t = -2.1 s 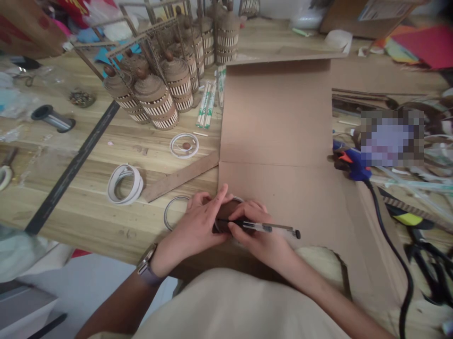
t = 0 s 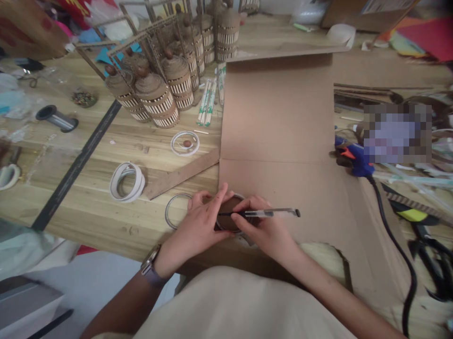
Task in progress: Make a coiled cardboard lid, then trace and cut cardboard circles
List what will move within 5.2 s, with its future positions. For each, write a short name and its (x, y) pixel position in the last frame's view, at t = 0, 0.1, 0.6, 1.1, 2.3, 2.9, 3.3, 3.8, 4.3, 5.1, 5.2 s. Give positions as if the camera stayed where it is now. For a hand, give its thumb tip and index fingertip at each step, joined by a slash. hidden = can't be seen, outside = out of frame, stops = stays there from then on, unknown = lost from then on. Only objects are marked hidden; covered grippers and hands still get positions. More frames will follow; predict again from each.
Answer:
black and clear pen: (260, 214) (259, 214) (260, 214) (263, 214) (262, 222) (258, 224) (294, 205) (259, 208) (263, 200) (253, 192) (254, 188)
right hand: (236, 213)/(236, 215) (235, 213)/(236, 216) (236, 215)/(236, 218) (239, 215)/(239, 220) (246, 220)/(242, 209) (242, 226)/(240, 212) (262, 200)/(254, 203) (239, 211)/(241, 216) (246, 206)/(248, 215) (244, 206)/(247, 214) (246, 201)/(250, 209)

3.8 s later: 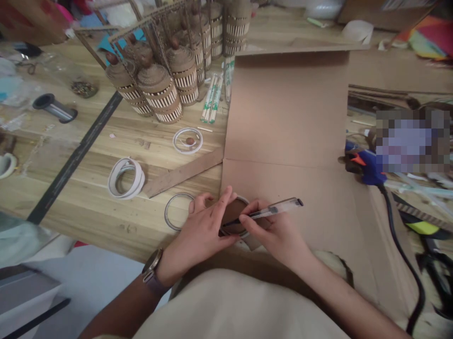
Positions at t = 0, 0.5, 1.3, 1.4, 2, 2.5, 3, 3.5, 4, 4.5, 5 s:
black and clear pen: (264, 213) (269, 205) (257, 195) (259, 192) (260, 183) (283, 212) (267, 219) (277, 247) (267, 243) (323, 215) (260, 197)
left hand: (235, 235)/(232, 185) (235, 237)/(232, 186) (236, 237)/(233, 189) (235, 237)/(235, 191) (235, 236)/(235, 192) (235, 236)/(229, 183) (234, 236)/(229, 182) (237, 236)/(228, 182) (235, 235)/(229, 182) (236, 235)/(238, 194) (237, 236)/(242, 204)
right hand: (242, 215)/(244, 220) (249, 210)/(251, 220) (247, 210)/(250, 219) (249, 205)/(254, 214) (250, 195)/(254, 202) (257, 209)/(253, 210) (248, 215)/(241, 215) (260, 223)/(249, 224) (251, 223)/(242, 223) (286, 209)/(281, 216) (243, 207)/(252, 220)

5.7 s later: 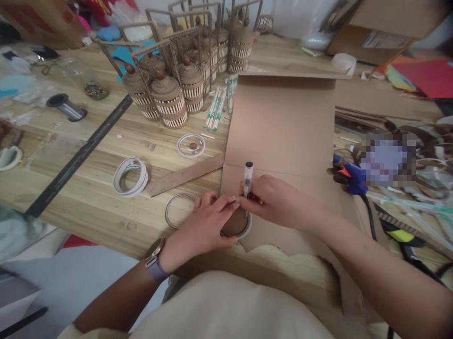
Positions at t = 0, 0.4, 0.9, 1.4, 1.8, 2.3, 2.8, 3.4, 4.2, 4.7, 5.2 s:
black and clear pen: (247, 185) (236, 188) (242, 191) (239, 188) (262, 190) (246, 196) (281, 226) (258, 246) (291, 244) (259, 217) (265, 228)
left hand: (234, 237)/(238, 206) (233, 237)/(235, 209) (233, 237)/(238, 208) (234, 237)/(236, 205) (235, 237)/(239, 194) (235, 236)/(238, 194) (234, 237)/(237, 189) (237, 238)/(237, 189) (234, 237)/(237, 190) (233, 237)/(235, 187) (234, 238)/(236, 187)
right hand: (237, 199)/(247, 207) (236, 202)/(245, 211) (234, 205)/(245, 215) (232, 198)/(241, 204) (246, 198)/(246, 204) (234, 204)/(240, 206) (257, 217)/(252, 217) (246, 228)/(238, 225) (261, 232)/(258, 238) (241, 218)/(237, 221) (245, 221)/(239, 216)

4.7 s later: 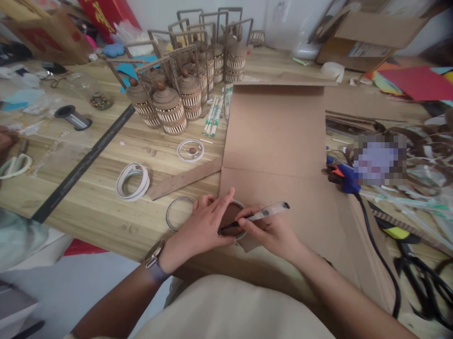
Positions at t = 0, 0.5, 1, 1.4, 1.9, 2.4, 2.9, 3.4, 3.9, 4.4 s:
black and clear pen: (256, 217) (262, 227) (284, 241) (262, 231) (254, 246) (257, 234) (262, 231) (258, 224) (305, 212) (296, 233)
thin white tape roll: (231, 220) (232, 221) (232, 220) (231, 220) (231, 221) (231, 221) (231, 220) (230, 220) (232, 219) (220, 197)
left hand: (233, 238)/(233, 189) (234, 239)/(233, 188) (233, 238)/(233, 187) (233, 238)/(233, 188) (232, 235)/(233, 190) (234, 238)/(234, 190) (234, 237)/(233, 190) (234, 238)/(233, 193) (231, 243)/(229, 215) (218, 218)/(208, 217)
right hand: (239, 218)/(235, 221) (243, 221)/(237, 216) (259, 228)/(252, 229) (244, 219)/(238, 218) (233, 230)/(227, 230) (236, 222)/(232, 220) (240, 225)/(235, 229) (240, 221)/(238, 231) (276, 204)/(268, 206) (280, 222)/(273, 212)

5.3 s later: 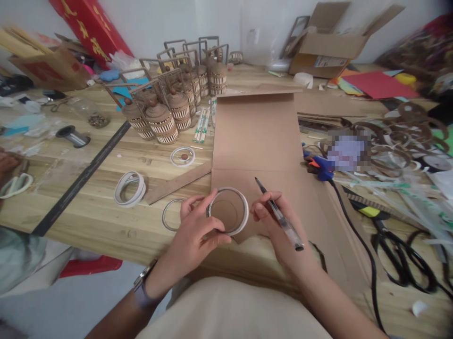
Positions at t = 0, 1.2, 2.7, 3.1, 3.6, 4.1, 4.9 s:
black and clear pen: (279, 215) (291, 222) (273, 210) (291, 215) (285, 219) (285, 220) (286, 224)
thin white tape roll: (228, 211) (262, 222) (255, 216) stops
left hand: (229, 235)/(219, 234) (255, 242)/(251, 238) (234, 230)/(235, 209) (242, 235)/(243, 204) stops
right hand: (256, 203)/(260, 205) (278, 218)/(281, 222) (277, 208)/(271, 212) (282, 213)/(280, 217) (276, 222)/(272, 221) (275, 222)/(271, 222) (275, 226)/(271, 223)

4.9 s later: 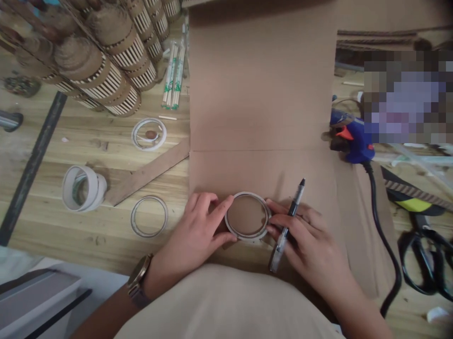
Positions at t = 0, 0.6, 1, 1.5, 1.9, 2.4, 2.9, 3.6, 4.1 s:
black and clear pen: (288, 226) (286, 226) (286, 226) (284, 226) (291, 228) (288, 228) (285, 230) (285, 229) (331, 260)
left hand: (232, 235)/(233, 199) (230, 235)/(231, 200) (230, 234)/(231, 200) (230, 233)/(231, 199) (229, 231)/(232, 199) (245, 238)/(250, 190) (244, 235)/(250, 187) (244, 235)/(249, 188) (244, 237)/(241, 178)
right hand: (272, 228)/(268, 223) (273, 226)/(265, 221) (273, 226)/(264, 219) (274, 226)/(263, 216) (277, 229)/(266, 216) (278, 229)/(266, 216) (275, 232)/(263, 218) (277, 229)/(263, 216) (298, 236)/(284, 214)

